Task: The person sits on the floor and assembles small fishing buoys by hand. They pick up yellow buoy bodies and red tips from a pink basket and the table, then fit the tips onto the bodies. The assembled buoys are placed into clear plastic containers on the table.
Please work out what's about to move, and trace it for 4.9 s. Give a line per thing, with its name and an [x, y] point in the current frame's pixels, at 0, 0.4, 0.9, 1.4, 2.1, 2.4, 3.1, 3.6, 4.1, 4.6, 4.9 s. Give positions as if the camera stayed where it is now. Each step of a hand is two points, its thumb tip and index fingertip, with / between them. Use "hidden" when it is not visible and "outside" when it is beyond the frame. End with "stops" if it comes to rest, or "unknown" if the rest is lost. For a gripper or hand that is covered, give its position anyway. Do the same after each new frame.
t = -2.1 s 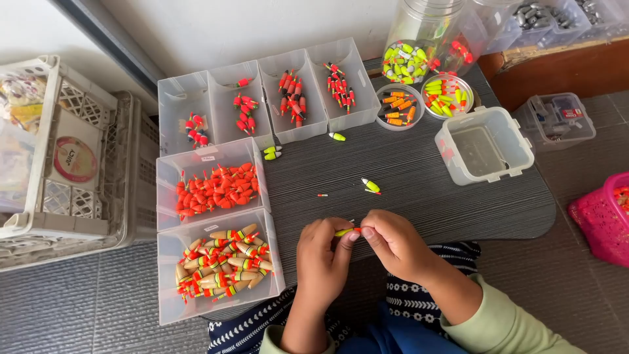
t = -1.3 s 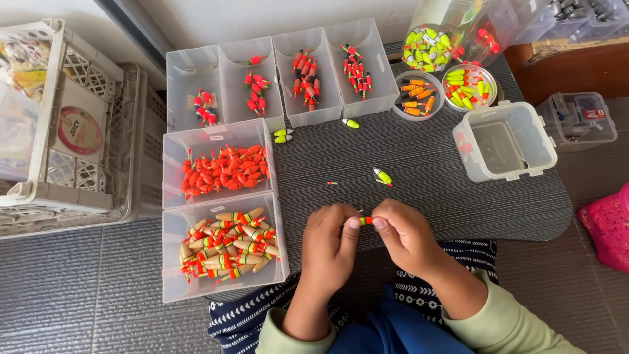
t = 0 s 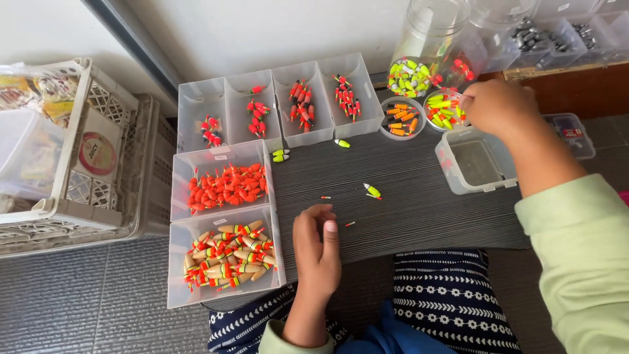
yellow buoy with white end: [372, 190] [372, 190] [338, 218] [333, 217] [335, 220] [337, 216] [341, 221] [342, 222] [349, 223] [411, 105] [458, 4]
left hand: [328, 223]/[330, 208] [327, 219]/[325, 210] [326, 219]/[330, 221] [330, 223]/[324, 222] [330, 224]/[331, 218] [334, 223]/[332, 217] [342, 221]/[338, 218] [348, 225]/[339, 215] [347, 225]/[345, 224] [349, 225]/[338, 207] [342, 223]/[335, 206]
right hand: [467, 99]/[465, 110] [375, 200]/[380, 183] [336, 225]/[334, 209] [349, 223]/[347, 218] [348, 212]/[345, 213] [345, 211]/[343, 210] [352, 215]/[349, 215] [354, 215]/[352, 227] [356, 219]/[357, 234] [437, 115]/[429, 107] outside/[486, 1]

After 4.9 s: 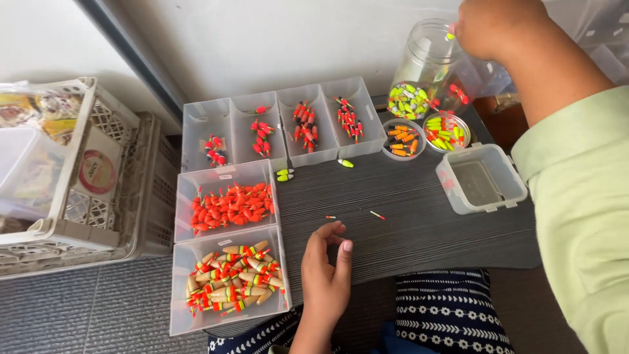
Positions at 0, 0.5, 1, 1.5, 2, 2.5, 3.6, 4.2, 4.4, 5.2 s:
yellow buoy with white end: [346, 163] [346, 163] [329, 229] [327, 238] [326, 238] [324, 239] [343, 233] [349, 240] [352, 236] [394, 146]
short red and white buoy tip: [330, 217] [330, 217] [330, 217] [331, 224] [332, 232] [331, 232] hidden hidden hidden hidden
left hand: [347, 242]/[339, 225] [336, 241]/[338, 252] [334, 239]/[319, 221] [331, 242]/[321, 239] [321, 244]/[330, 235] [317, 243]/[330, 234] [337, 238]/[339, 227] [339, 239]/[346, 238] [342, 240]/[346, 236] [324, 239]/[323, 217]
right hand: [452, 30]/[476, 35] [365, 166]/[373, 164] [343, 235]/[339, 227] [339, 221]/[343, 225] [336, 232]/[334, 230] [332, 225]/[334, 232] [354, 228]/[363, 241] [357, 241]/[363, 250] [358, 237]/[364, 249] [404, 158]/[398, 161]

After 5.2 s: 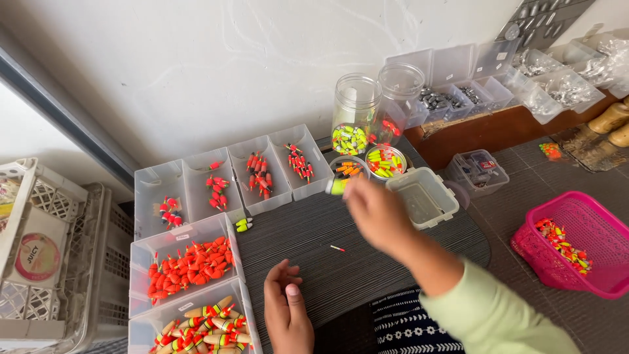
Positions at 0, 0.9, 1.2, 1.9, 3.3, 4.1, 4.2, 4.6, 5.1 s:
pink plastic basket: [576, 244] [589, 236] [559, 248] [514, 257] stops
handful of yellow and red buoys: hidden hidden hidden hidden [517, 264] [444, 192] [371, 205] [289, 239] [283, 241]
left hand: [289, 285]/[286, 263] [299, 278]/[292, 260] [297, 276]/[289, 261] [303, 274]/[294, 261] [303, 272]/[297, 258] [304, 277]/[285, 258] [317, 275]/[278, 257] [323, 271]/[275, 253] [328, 271]/[274, 252]
right hand: [350, 195]/[345, 198] [550, 264]/[559, 253] [499, 265]/[500, 255] [481, 300]/[468, 257] [507, 272]/[505, 251] [439, 215]/[424, 183] [371, 226]/[355, 201] [296, 256]/[282, 239] [282, 258]/[271, 228]

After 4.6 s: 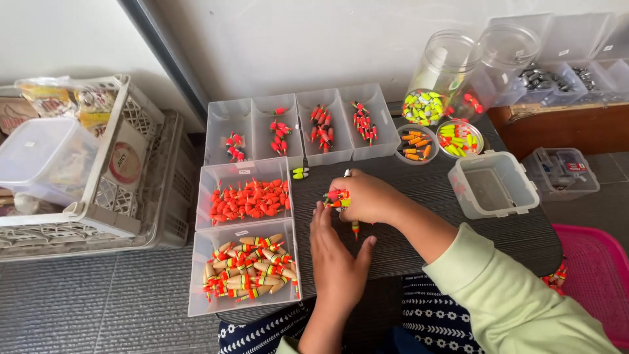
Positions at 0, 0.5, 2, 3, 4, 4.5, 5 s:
handful of yellow and red buoys: hidden hidden hidden hidden [628, 297] [459, 217] [344, 190]
left hand: [370, 237]/[327, 209] [375, 238]/[326, 207] [384, 244]/[344, 201] [379, 239]/[358, 208] [383, 240]/[337, 209] [392, 255]/[328, 208] [390, 253]/[327, 207]
right hand: [345, 217]/[333, 197] [332, 216]/[325, 184] [436, 241]/[419, 215] [541, 285]/[543, 273] [607, 278]/[615, 272] [437, 209]/[435, 193] [337, 203]/[332, 185]

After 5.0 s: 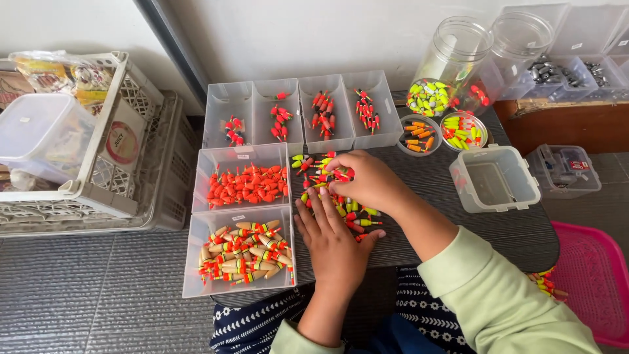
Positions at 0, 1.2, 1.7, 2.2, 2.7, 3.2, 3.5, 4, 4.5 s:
yellow buoy with white end: hidden hidden hidden [387, 201] [365, 219] [361, 224] [364, 223] stops
left hand: [382, 239]/[320, 190] [385, 206]/[337, 171] [371, 208]/[342, 176] [381, 230]/[354, 188] [363, 224]/[353, 203] [362, 228]/[356, 219] stops
right hand: [331, 186]/[327, 168] [546, 301]/[555, 278] [440, 252]/[434, 241] [375, 214]/[375, 199] [370, 220]/[363, 210] [370, 221]/[369, 226] [373, 221]/[374, 227] [379, 219]/[379, 228] [381, 220]/[378, 225]

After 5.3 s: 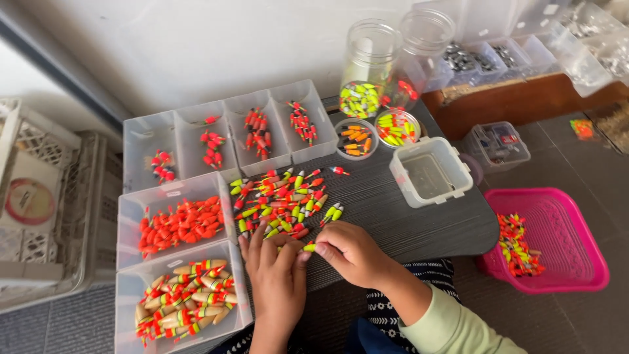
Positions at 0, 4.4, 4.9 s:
right hand: [317, 245]/[321, 250] [417, 280]/[413, 276] outside/[347, 352]

